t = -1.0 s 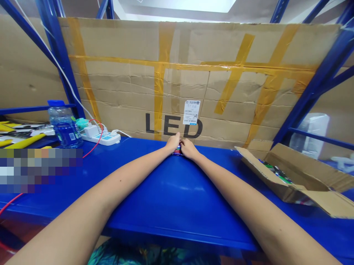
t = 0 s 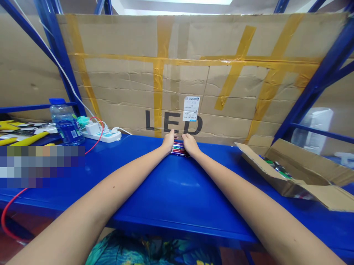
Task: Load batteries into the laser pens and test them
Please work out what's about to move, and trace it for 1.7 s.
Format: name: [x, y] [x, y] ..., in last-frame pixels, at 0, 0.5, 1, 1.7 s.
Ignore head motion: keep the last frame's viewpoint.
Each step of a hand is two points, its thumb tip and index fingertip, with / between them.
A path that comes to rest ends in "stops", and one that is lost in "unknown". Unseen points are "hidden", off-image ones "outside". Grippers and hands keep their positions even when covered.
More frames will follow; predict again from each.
left hand: [173, 128]/[179, 135] [173, 129]/[180, 135] [170, 128]/[177, 135] [167, 141]/[168, 141]
right hand: [184, 134]/[180, 137] [186, 130]/[181, 133] [191, 129]/[184, 132] [197, 145]/[195, 145]

